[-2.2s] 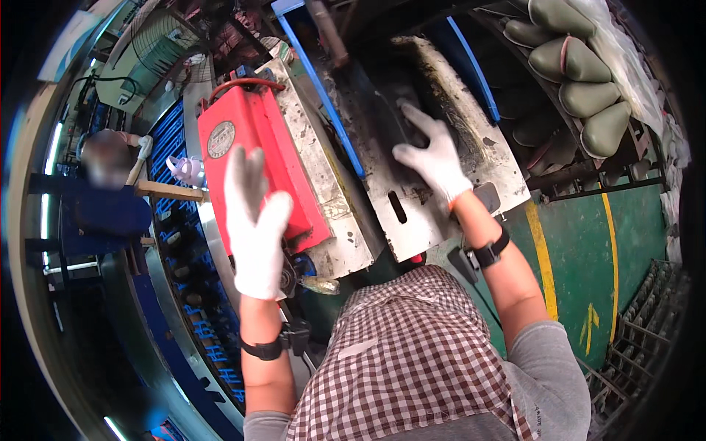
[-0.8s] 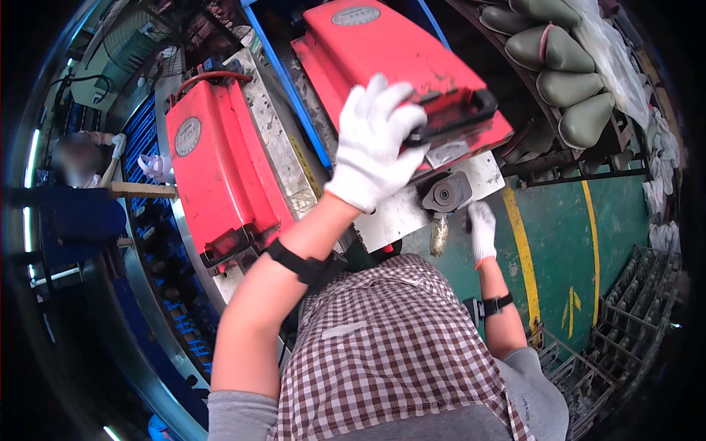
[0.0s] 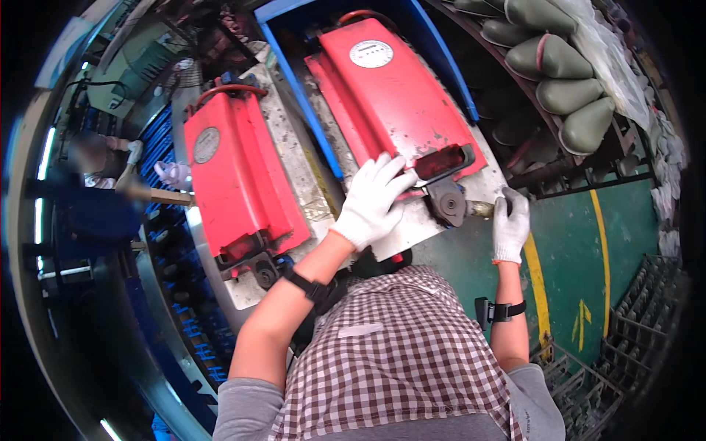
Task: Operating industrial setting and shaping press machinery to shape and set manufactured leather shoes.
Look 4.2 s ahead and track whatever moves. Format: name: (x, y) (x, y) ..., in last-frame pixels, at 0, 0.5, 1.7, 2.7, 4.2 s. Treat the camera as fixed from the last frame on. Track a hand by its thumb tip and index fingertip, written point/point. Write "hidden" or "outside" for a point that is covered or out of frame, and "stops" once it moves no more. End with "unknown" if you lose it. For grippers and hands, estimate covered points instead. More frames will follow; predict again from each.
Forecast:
press locking lever with taped handle and blue neck: (268, 273) (268, 273) (268, 273) (268, 273) (282, 285)
left hand: (393, 200)/(408, 174) (276, 254)/(262, 255) (284, 251)/(274, 246) unknown
right hand: (501, 199)/(505, 192) (470, 183)/(473, 182) (475, 183)/(476, 181) (483, 180)/(484, 180) (311, 282)/(320, 277)

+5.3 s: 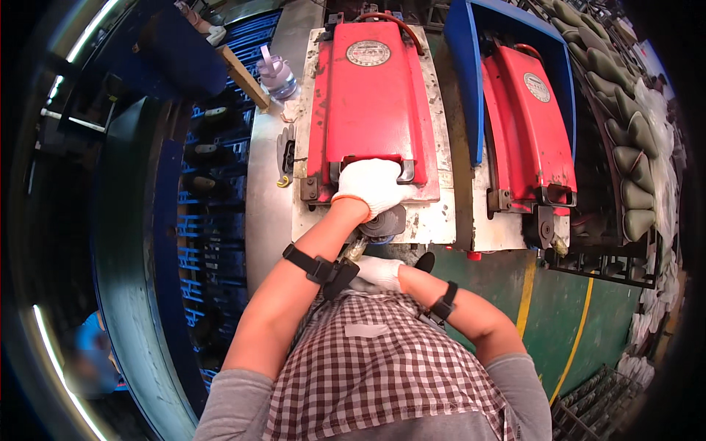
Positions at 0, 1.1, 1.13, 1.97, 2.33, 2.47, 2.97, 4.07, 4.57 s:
red press lid with grey label: (370, 110) (388, 43) (388, 43) (388, 43) hidden hidden hidden (369, 65) (381, 104)
black leather shoe: hidden (322, 146) (306, 159) (207, 221) (209, 223) (209, 223) (209, 223) hidden hidden
black leather shoe: hidden hidden hidden hidden (223, 315) (219, 319) (229, 313) (363, 110) hidden
left hand: (415, 192)/(389, 185) (287, 208)/(304, 191) (282, 209)/(307, 191) (201, 227)/(204, 235) (201, 315)/(206, 326) (198, 319)/(210, 316) (228, 323)/(229, 318) outside (400, 91)/(395, 79)
right hand: (337, 267)/(348, 282) (360, 170)/(363, 146) (344, 187)/(348, 159) (374, 212)/(366, 201) (381, 211)/(376, 204) (381, 209)/(378, 205) (370, 214)/(368, 207) (349, 133)/(374, 102) (415, 257)/(414, 258)

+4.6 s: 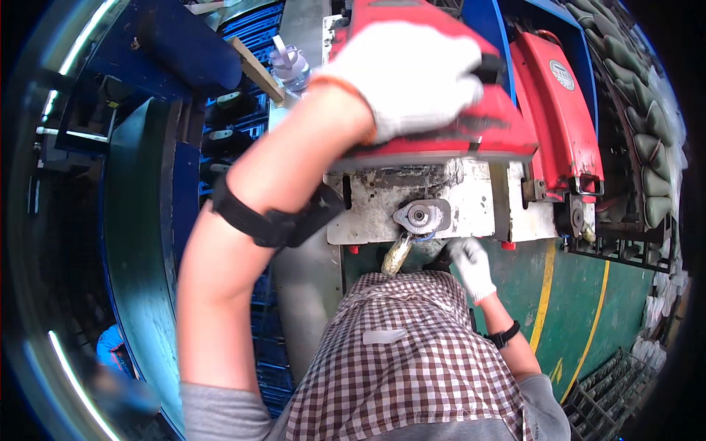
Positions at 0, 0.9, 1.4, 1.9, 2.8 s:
red press lid with white label: (557, 110) (557, 110) (557, 110) (564, 119) (582, 116)
red press lid with grey label: (430, 94) (420, 92) (461, 84) stops
press locking lever with taped handle: (582, 218) (582, 218) (568, 219) (564, 220) hidden
press locking lever with taped handle and blue neck: (408, 235) (431, 227) (432, 224) hidden hidden
left hand: (464, 83)/(454, 69) (435, 190)/(418, 182) (417, 141)/(421, 143) (563, 207)/(576, 191) (603, 183)/(622, 168)
right hand: (454, 250)/(452, 250) (452, 234)/(432, 245) (578, 220)/(575, 221) (572, 214)/(567, 224) (572, 201)/(574, 192)

